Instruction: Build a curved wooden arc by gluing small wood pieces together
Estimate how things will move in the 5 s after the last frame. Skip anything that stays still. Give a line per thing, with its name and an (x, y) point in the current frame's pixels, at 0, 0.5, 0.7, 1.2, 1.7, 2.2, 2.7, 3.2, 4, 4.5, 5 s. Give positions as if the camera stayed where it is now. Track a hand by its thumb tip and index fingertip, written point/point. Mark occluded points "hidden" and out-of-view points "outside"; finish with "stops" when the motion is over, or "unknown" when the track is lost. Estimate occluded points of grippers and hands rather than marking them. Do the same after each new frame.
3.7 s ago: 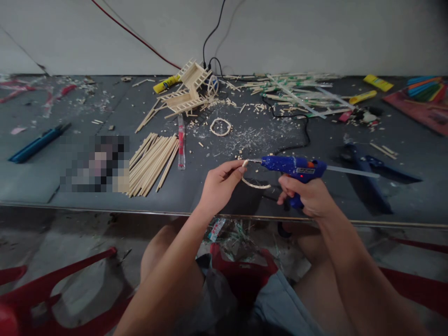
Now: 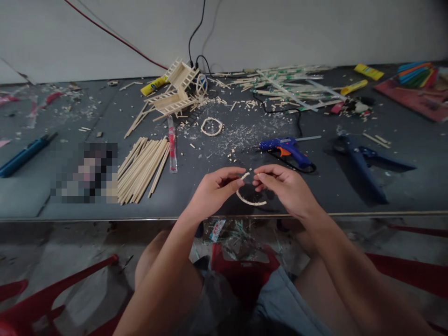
curved wooden arc: (238, 194) (244, 201) (246, 201) (245, 200) (246, 201) (247, 201) (244, 197) (244, 197) (244, 198) (241, 191) (243, 192)
small wood piece: (255, 172) (256, 175) (254, 175) (253, 174) (254, 175) (255, 175) (253, 172) (253, 174) (255, 175) (245, 169) (244, 172)
left hand: (245, 182)/(247, 172) (250, 184)/(257, 176) (252, 185)/(258, 174) (251, 185)/(255, 170) (251, 185)/(255, 172) (253, 185)/(258, 172) (248, 183)/(251, 173) (250, 184)/(252, 175) (250, 185)/(253, 177) (245, 179)/(248, 172) (247, 178)/(249, 175)

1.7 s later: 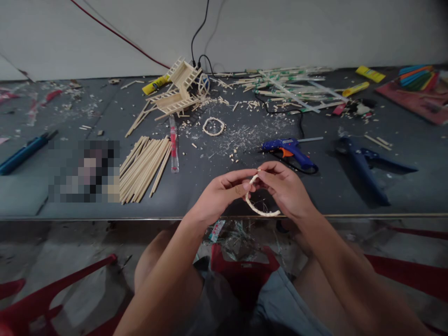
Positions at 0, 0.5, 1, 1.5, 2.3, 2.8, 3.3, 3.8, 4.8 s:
curved wooden arc: (249, 202) (250, 202) (247, 198) (247, 197) (247, 198) (243, 191) (246, 193) stops
small wood piece: (257, 175) (258, 175) (256, 173) (256, 175) (257, 175) (248, 170) (247, 173) (256, 174) (258, 175)

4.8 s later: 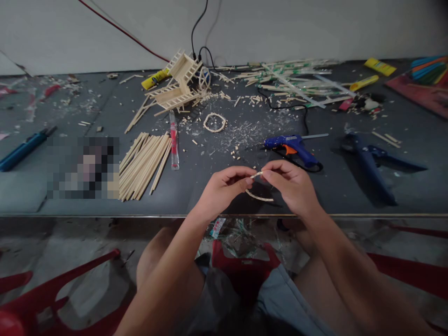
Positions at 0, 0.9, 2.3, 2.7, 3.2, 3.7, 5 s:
curved wooden arc: (249, 192) (248, 191) (247, 199) (247, 200) (236, 186) (206, 159) (209, 131)
small wood piece: (260, 173) (259, 172) (259, 175) (259, 175) (248, 163) (213, 139) hidden
left hand: (254, 181)/(256, 174) (255, 181)/(258, 174) (257, 183)/(260, 178) (256, 183)/(260, 178) (243, 172)/(245, 167) (207, 147)/(210, 143) (243, 158)/(240, 144)
right hand: (263, 172)/(262, 172) (263, 171)/(262, 172) (262, 175)/(260, 173) (262, 174)/(260, 173) (264, 170)/(263, 164) (305, 152)/(304, 150) (335, 150)/(335, 148)

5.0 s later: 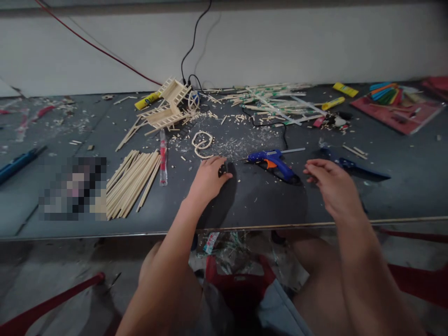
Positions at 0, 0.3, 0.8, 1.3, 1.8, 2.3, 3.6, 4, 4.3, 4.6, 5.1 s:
blue hot glue gun: (270, 159) (270, 159) (271, 162) (263, 156) (262, 160) (265, 161) (274, 166) (278, 169) (282, 166) (277, 165) (278, 168)
left hand: (229, 173)/(227, 160) (227, 171)/(229, 165) (239, 180)/(243, 178) (261, 184)/(256, 174) (264, 179)/(260, 172) (268, 180)/(262, 174) (276, 187)/(272, 178) (271, 185)/(274, 184) (206, 155)/(208, 156) (198, 149)/(194, 150) (192, 154)/(193, 151)
right hand: (309, 165)/(310, 163) (317, 167)/(317, 166) (277, 170)/(280, 168) (263, 182)/(264, 173) (259, 195)/(267, 178) (308, 177)/(307, 178) (276, 184)/(272, 173) (267, 176)/(261, 171) (270, 171)/(266, 169) (269, 171)/(264, 170) unknown

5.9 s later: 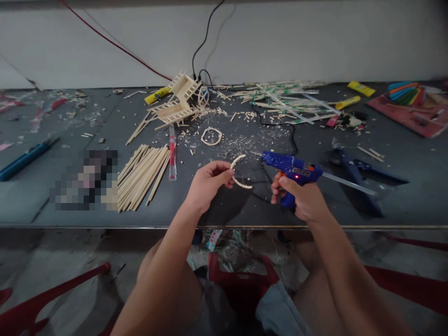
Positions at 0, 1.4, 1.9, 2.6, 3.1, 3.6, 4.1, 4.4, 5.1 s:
blue hot glue gun: (294, 170) (293, 171) (289, 160) stops
curved wooden arc: (232, 175) (233, 176) (220, 173) (205, 189) (200, 196) (214, 197) (232, 195) (235, 202) (235, 205)
small wood piece: hidden hidden hidden hidden (239, 172) (248, 181) (259, 188) stops
left hand: (236, 172)/(233, 169) (239, 175)/(236, 171) (225, 172)/(221, 170) (214, 187)/(211, 183) (212, 191)/(211, 187) (224, 194)/(223, 188) (236, 192)/(238, 177) (240, 198)/(248, 183) (238, 203)/(250, 191)
right hand: (277, 178)/(277, 182) (273, 180)/(281, 190) (291, 166)/(287, 167) (236, 177)/(233, 171) (239, 176)/(237, 176) (255, 186)/(250, 184) (261, 187)/(266, 182) (260, 189)/(270, 181) (259, 191)/(269, 184)

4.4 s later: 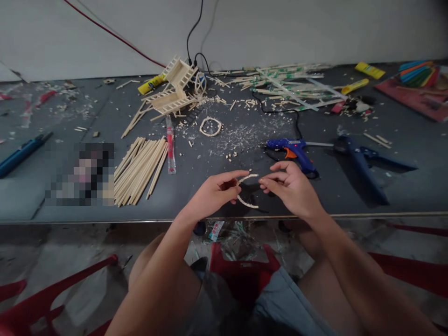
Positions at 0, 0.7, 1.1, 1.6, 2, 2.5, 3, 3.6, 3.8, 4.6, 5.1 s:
curved wooden arc: (237, 192) (237, 196) (237, 197) (236, 189) (236, 178) (232, 184) (239, 187) stops
small wood piece: (260, 180) (259, 181) (259, 182) (258, 173) (253, 162) (249, 168) (254, 175) stops
left hand: (242, 189)/(249, 174) (240, 194)/(252, 181) (239, 194)/(252, 183) (241, 186)/(245, 169) (242, 179)/(242, 172) (243, 172)/(244, 170) (248, 178)/(250, 176) stops
right hand: (263, 179)/(273, 171) (261, 181)/(272, 174) (262, 182)/(272, 174) (261, 182)/(261, 179) (253, 189)/(254, 190) (246, 194)/(248, 193) (256, 179)/(255, 176) stops

